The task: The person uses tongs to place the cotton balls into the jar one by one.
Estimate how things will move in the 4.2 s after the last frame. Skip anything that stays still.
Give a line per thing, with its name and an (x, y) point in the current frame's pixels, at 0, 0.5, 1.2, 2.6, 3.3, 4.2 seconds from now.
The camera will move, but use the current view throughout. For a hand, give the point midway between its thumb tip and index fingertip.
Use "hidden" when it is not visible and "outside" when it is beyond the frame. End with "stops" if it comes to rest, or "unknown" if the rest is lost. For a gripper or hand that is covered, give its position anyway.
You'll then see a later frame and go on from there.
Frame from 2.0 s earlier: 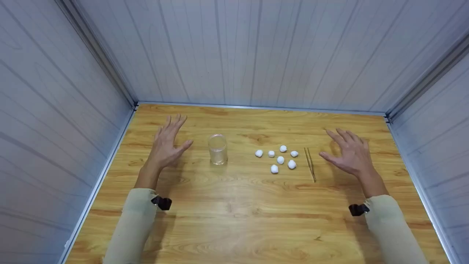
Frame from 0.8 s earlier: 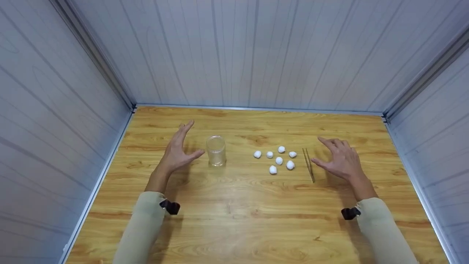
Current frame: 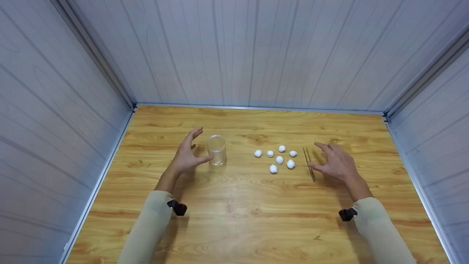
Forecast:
left hand: (205, 141) (207, 142) (211, 145) (214, 151) stops
right hand: (310, 153) (308, 157) stops

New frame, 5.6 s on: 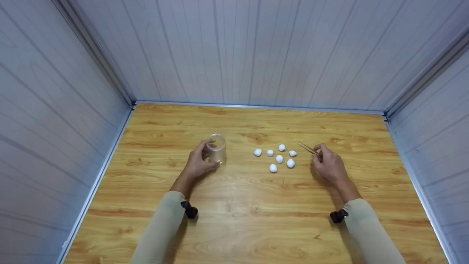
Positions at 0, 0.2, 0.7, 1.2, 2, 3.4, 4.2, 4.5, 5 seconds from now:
metal tweezers: (312, 151) (311, 151) (308, 150) (307, 148) (300, 148) (283, 145) (277, 149) (273, 150) (271, 151)
right hand: (312, 152) (311, 151) (307, 151) (308, 149) (298, 148) (281, 145) (275, 148) (272, 150) (270, 151)

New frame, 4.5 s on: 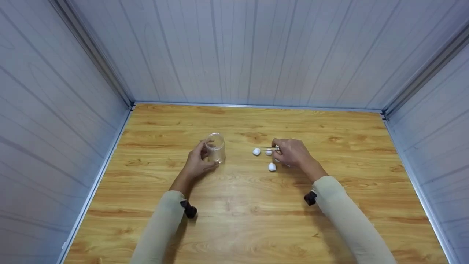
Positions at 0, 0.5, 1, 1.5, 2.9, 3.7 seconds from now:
white cotton ball: (256, 152) (256, 152) (256, 152) (256, 152) (260, 147) (261, 140)

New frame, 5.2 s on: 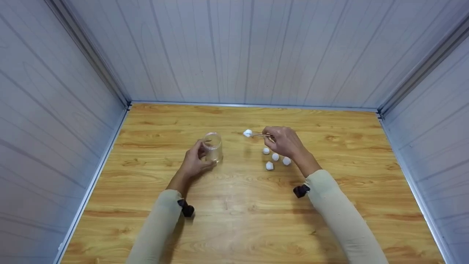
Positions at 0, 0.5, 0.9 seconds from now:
metal tweezers: (262, 135) (256, 134) (250, 133)
white cotton ball: (248, 133) (242, 132) (236, 131)
right hand: (261, 135) (255, 134) (250, 132)

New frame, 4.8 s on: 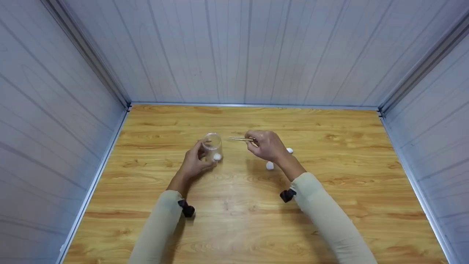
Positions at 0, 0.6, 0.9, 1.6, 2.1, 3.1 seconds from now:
metal tweezers: (243, 139) (259, 140) (267, 141) (280, 143) (281, 146) (279, 149)
right hand: (244, 139) (261, 140) (267, 142) (279, 144) (281, 146) (277, 150)

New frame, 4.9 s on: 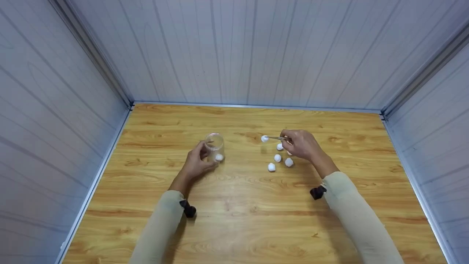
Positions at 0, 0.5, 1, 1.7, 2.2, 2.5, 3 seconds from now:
metal tweezers: (279, 138) (272, 134) (263, 132) (252, 132) (246, 131) (241, 130) (233, 131)
white cotton ball: (265, 139) (257, 134) (247, 133) (237, 133) (230, 131) (226, 131) (217, 133)
right hand: (280, 139) (273, 134) (263, 133) (252, 133) (246, 131) (242, 131) (235, 132)

